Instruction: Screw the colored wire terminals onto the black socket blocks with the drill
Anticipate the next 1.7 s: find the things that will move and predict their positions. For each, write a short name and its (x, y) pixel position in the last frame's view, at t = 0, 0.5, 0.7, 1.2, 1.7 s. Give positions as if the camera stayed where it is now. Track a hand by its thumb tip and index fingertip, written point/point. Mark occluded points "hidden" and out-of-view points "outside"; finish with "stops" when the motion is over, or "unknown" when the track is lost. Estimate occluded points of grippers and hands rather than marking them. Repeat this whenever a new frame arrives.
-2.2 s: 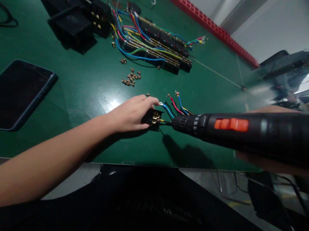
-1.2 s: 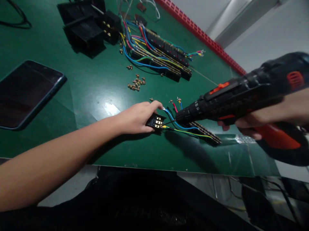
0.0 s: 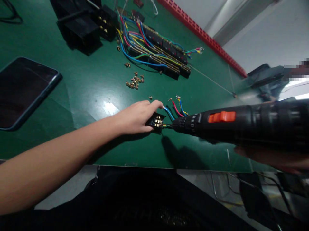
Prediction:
black and orange cordless drill: hidden hidden (238, 81) (247, 99) (250, 96)

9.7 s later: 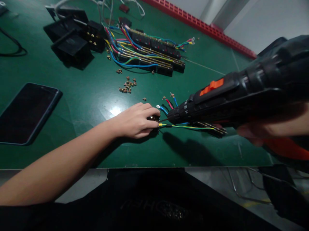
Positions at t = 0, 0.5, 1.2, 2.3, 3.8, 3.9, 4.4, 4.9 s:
black and orange cordless drill: hidden (249, 115) (208, 107) (210, 114) (199, 113) (198, 113) (193, 114) (190, 114)
black socket block with brass terminals: (153, 120) (152, 125) (154, 125) (147, 123) (156, 123) (155, 120) (152, 123) (153, 123)
blue wire with ring terminal: (164, 111) (164, 111) (164, 111) (164, 111) (172, 120) (174, 120) (171, 124) (170, 125)
left hand: (152, 129)/(156, 128) (151, 128)/(159, 124) (152, 128)/(158, 124) (155, 105)/(153, 106) (163, 116)/(161, 113) (163, 122)/(162, 109) (157, 128)/(157, 115) (158, 128)/(157, 117)

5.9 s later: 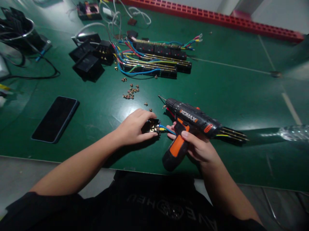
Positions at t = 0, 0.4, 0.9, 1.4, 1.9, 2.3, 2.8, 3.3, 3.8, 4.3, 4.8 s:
black and orange cordless drill: (190, 119) (191, 119) (190, 120) (190, 121) (191, 121) (191, 121) (204, 121) (220, 145) (223, 149) (234, 153) (270, 150)
small brass screw: (151, 110) (151, 110) (155, 111) (159, 113) (161, 118) (159, 116) (155, 112) (151, 109) (152, 111) (156, 118) (161, 121)
left hand: (156, 132)/(155, 120) (150, 116)/(151, 109) (151, 111)/(154, 113) (159, 112)/(160, 112) (160, 119)/(161, 118) (155, 117)/(156, 116) (147, 109)/(150, 107) (149, 112)/(149, 110) (149, 113)/(150, 111) (153, 117)/(154, 116) (156, 123)/(161, 121)
right hand: (181, 132)/(178, 123) (181, 132)/(178, 122) (181, 132)/(178, 119) (181, 133)/(178, 117) (181, 133)/(179, 121) (181, 133)/(178, 121) (193, 135)/(185, 121) (209, 163)/(196, 149) (211, 166)/(198, 152) (216, 168)/(208, 159) (250, 178)/(239, 154)

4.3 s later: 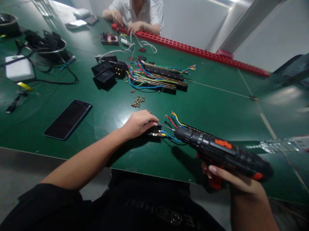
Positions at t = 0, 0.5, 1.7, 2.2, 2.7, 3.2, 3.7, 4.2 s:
black and orange cordless drill: (222, 155) (246, 150) (229, 135) (223, 127) (217, 117) (213, 109) (216, 116) (215, 119)
black socket block with brass terminals: (153, 135) (156, 134) (157, 136) (157, 134) stops
left hand: (157, 123)/(157, 122) (159, 128)/(163, 127) (156, 138)/(160, 131) (157, 137)/(160, 130) (158, 136)/(160, 125) stops
right hand: (209, 168)/(203, 161) (234, 172)/(226, 154) (224, 157)/(221, 157) unknown

